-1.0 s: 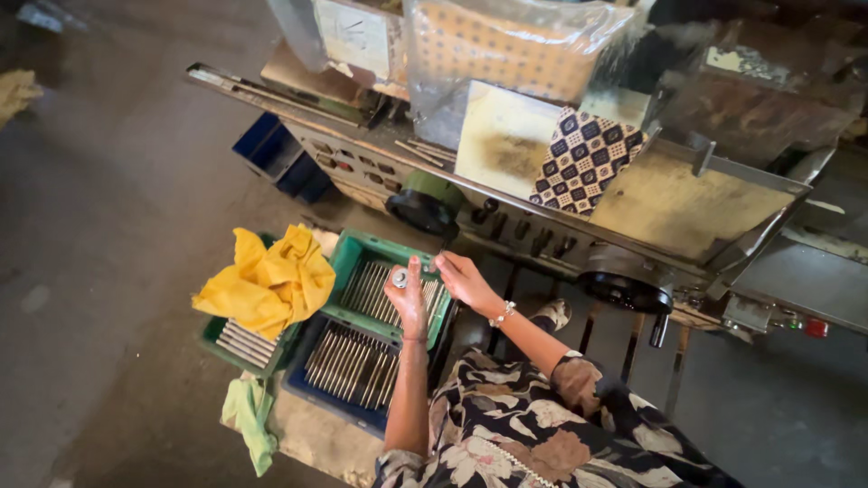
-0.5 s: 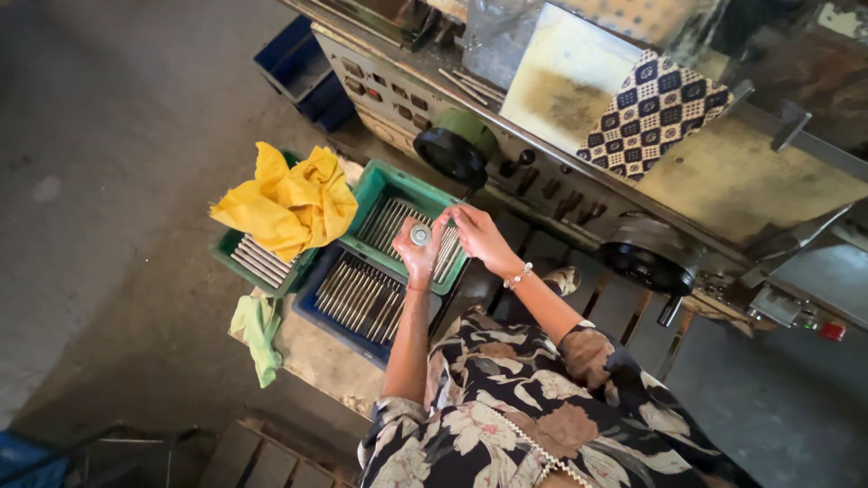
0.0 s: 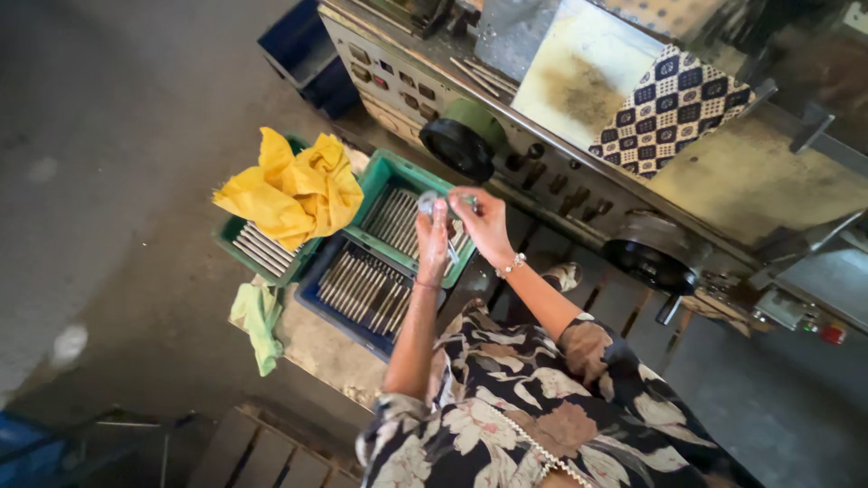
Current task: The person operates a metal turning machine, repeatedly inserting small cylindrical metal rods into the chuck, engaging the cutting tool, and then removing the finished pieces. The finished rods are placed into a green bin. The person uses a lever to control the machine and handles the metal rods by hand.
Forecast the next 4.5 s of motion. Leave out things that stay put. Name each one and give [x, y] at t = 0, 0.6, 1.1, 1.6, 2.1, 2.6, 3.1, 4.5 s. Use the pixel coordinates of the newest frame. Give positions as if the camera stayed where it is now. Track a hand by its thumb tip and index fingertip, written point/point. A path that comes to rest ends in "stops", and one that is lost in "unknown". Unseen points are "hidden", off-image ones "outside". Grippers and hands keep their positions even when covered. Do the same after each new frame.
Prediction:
ring-shaped metal clamp with screw handle: [434, 203] [581, 262] [559, 269] [569, 281] [554, 261] [554, 230] [534, 224] [564, 248]
cylindrical steel rod: hidden hidden hidden [413, 318] [436, 276] [528, 268] [510, 253] [535, 280]
left hand: [440, 200]/[448, 212] [434, 242]/[434, 240] [416, 302]/[406, 313] [424, 318]/[416, 331] [446, 257]/[437, 268] [551, 240]/[549, 220] [550, 236]/[541, 228] [575, 247]/[566, 252]
right hand: [452, 198]/[450, 191] [596, 271]/[598, 265] [576, 280]/[577, 272] [580, 292]/[582, 284] [567, 271]/[568, 262] [578, 247]/[572, 240] [575, 240]/[564, 250] [589, 294]/[606, 299]

